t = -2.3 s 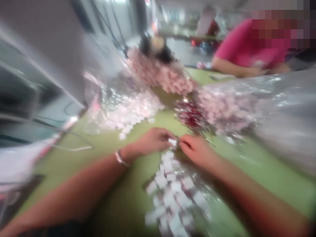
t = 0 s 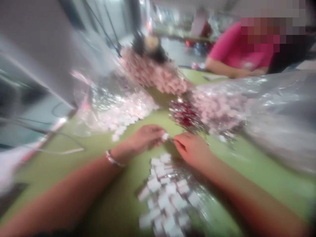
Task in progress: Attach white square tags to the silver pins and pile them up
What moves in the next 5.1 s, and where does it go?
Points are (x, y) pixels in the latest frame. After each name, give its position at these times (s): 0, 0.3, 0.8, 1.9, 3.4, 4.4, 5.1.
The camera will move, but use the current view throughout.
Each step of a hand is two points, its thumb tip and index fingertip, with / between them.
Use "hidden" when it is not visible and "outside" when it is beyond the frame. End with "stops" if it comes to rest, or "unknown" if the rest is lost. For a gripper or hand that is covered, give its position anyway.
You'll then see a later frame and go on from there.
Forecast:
white square tag: (165, 137) (168, 141) (167, 148) (168, 148) (168, 148) hidden hidden
silver pin: (172, 139) (174, 141) (174, 150) hidden hidden hidden hidden
white square tag: hidden hidden hidden (161, 130) (171, 139) (169, 154) (169, 154)
silver pin: hidden hidden (167, 139) (173, 132) (177, 140) hidden hidden
white square tag: hidden hidden hidden hidden (144, 119) (160, 133) (163, 134)
silver pin: hidden hidden hidden hidden hidden (181, 130) (174, 134)
left hand: (166, 133)/(165, 136) (170, 141)/(167, 139) (160, 131)/(157, 133) (162, 131)/(164, 129) (147, 121)/(147, 116) (161, 130)/(163, 129) (164, 136)/(164, 130)
right hand: (177, 141)/(177, 146) (178, 142)/(180, 147) (175, 149)/(177, 156) (178, 134)/(178, 137) (178, 140)/(178, 144) (188, 132)/(188, 132) (180, 137)/(178, 139)

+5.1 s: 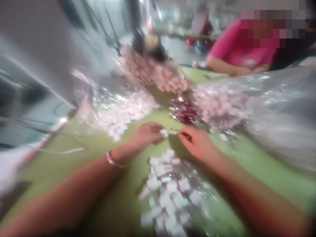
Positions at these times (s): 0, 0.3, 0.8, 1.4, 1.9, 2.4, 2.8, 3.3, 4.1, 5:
white square tag: (164, 133) (166, 134) (171, 140) (170, 141) (169, 152) (169, 152) (169, 152) (169, 152) (169, 152) hidden
silver pin: (175, 133) (174, 136) (176, 142) (174, 142) hidden hidden hidden hidden hidden hidden
white square tag: hidden hidden hidden hidden (142, 117) (149, 121) (150, 121) (163, 131) (167, 135) (167, 141)
silver pin: hidden (178, 130) (178, 130) (178, 130) (178, 130) (178, 130) (178, 137) (177, 134) (175, 136) (172, 141)
left hand: (165, 135)/(165, 128) (168, 136)/(169, 127) (170, 140)/(174, 139) (167, 139)/(171, 135) (140, 115)/(142, 115) (147, 122)/(151, 118) (149, 122)/(152, 122) (163, 129)/(164, 128) (166, 133)/(167, 132) (169, 139)/(169, 140)
right hand: (181, 135)/(179, 138) (179, 137)/(178, 143) (180, 147)/(181, 152) (175, 143)/(177, 149) (183, 130)/(183, 131) (186, 131)/(184, 132) (187, 138)/(187, 141) (184, 135)/(183, 138) (181, 139)/(180, 142) (174, 143)/(176, 148)

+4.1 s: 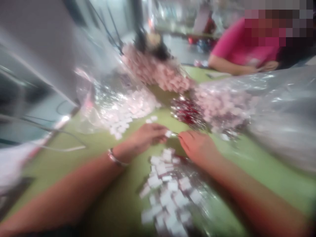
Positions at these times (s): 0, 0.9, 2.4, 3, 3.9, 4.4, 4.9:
white square tag: (169, 134) (168, 140) (166, 150) (166, 150) hidden hidden hidden
white square tag: (154, 118) (154, 118) (162, 128) (170, 136) (170, 154) (162, 151) (162, 151)
silver pin: hidden hidden (176, 134) (176, 138) (181, 153) (176, 151) (176, 151)
white square tag: (149, 121) (149, 121) (149, 121) (149, 121) (149, 121) (150, 122) (156, 123)
left hand: (168, 132)/(168, 131) (170, 139)/(170, 139) (162, 125)/(160, 126) (170, 136)/(168, 134) (171, 149)/(168, 154) (150, 124)/(151, 121) (159, 127)/(159, 121)
right hand: (183, 138)/(182, 141) (175, 143)/(177, 148) (179, 135)/(181, 142) (176, 139)/(180, 147) (188, 129)/(180, 123) (181, 128)/(180, 128) (182, 128)/(181, 131)

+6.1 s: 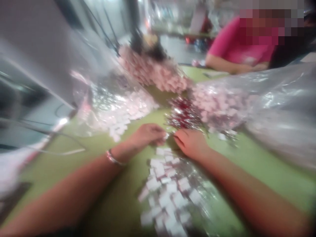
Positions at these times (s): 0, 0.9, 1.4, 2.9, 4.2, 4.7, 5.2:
white square tag: (166, 136) (172, 158) hidden hidden hidden hidden hidden
silver pin: (171, 136) (182, 159) hidden hidden hidden hidden hidden
left hand: (167, 134)/(164, 136) (176, 162)/(175, 160) (174, 152)/(176, 153) (165, 162)/(168, 159) (167, 133)/(169, 133) (171, 133)/(173, 132) (170, 134)/(172, 134)
right hand: (176, 136)/(177, 139) (191, 142)/(198, 145) (176, 125)/(175, 125) (180, 150)/(179, 151) (178, 140)/(180, 146) stops

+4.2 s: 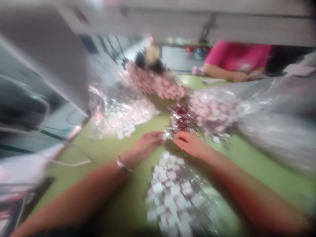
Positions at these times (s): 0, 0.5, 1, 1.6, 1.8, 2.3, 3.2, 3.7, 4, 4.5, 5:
white square tag: (164, 137) (169, 136) (168, 137) (169, 141) (170, 142) (166, 152) (172, 155) hidden hidden hidden hidden
silver pin: (172, 138) (175, 137) (174, 138) (174, 142) (174, 143) (173, 154) hidden hidden hidden hidden hidden
white square tag: hidden hidden hidden hidden hidden hidden (157, 129) (163, 135) (163, 136) (162, 135) (164, 140)
silver pin: hidden hidden hidden hidden hidden hidden (177, 133) (170, 138) stops
left hand: (165, 136)/(167, 135) (168, 136)/(171, 135) (168, 136)/(170, 136) (169, 142)/(170, 140) (171, 142)/(171, 142) (138, 127)/(133, 127) (157, 131)/(158, 128) (162, 132)/(163, 132) (162, 133)/(163, 134) (163, 132)/(161, 135) (166, 136)/(163, 139)
right hand: (175, 141)/(177, 147) (178, 140)/(179, 146) (177, 141)/(179, 147) (178, 146)/(180, 151) (174, 144)/(177, 151) (174, 152)/(177, 157) (182, 134)/(182, 136) (174, 140)/(174, 144) (175, 140)/(176, 144) stops

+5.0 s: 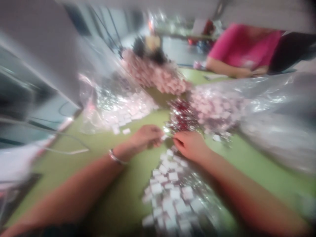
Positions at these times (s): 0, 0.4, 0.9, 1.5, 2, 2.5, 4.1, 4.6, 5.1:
bunch of tagged silver pins: (171, 192) (171, 192) (171, 192) (171, 192) (171, 192) (175, 208) (281, 146) hidden hidden
white square tag: (163, 138) (165, 141) (166, 144) (168, 139) hidden hidden hidden hidden hidden
left hand: (165, 133)/(162, 136) (167, 137)/(164, 141) (168, 142)/(166, 144) (170, 140)/(167, 142) (175, 143)/(179, 142) (186, 171)/(190, 175) (216, 122)/(219, 109) (219, 110)/(225, 98) (167, 173)/(172, 153)
right hand: (175, 139)/(176, 142) (173, 142)/(175, 143) (172, 143)/(173, 147) (174, 144)/(174, 144) (178, 145)/(181, 147) outside/(176, 189) (262, 146)/(243, 147) unknown

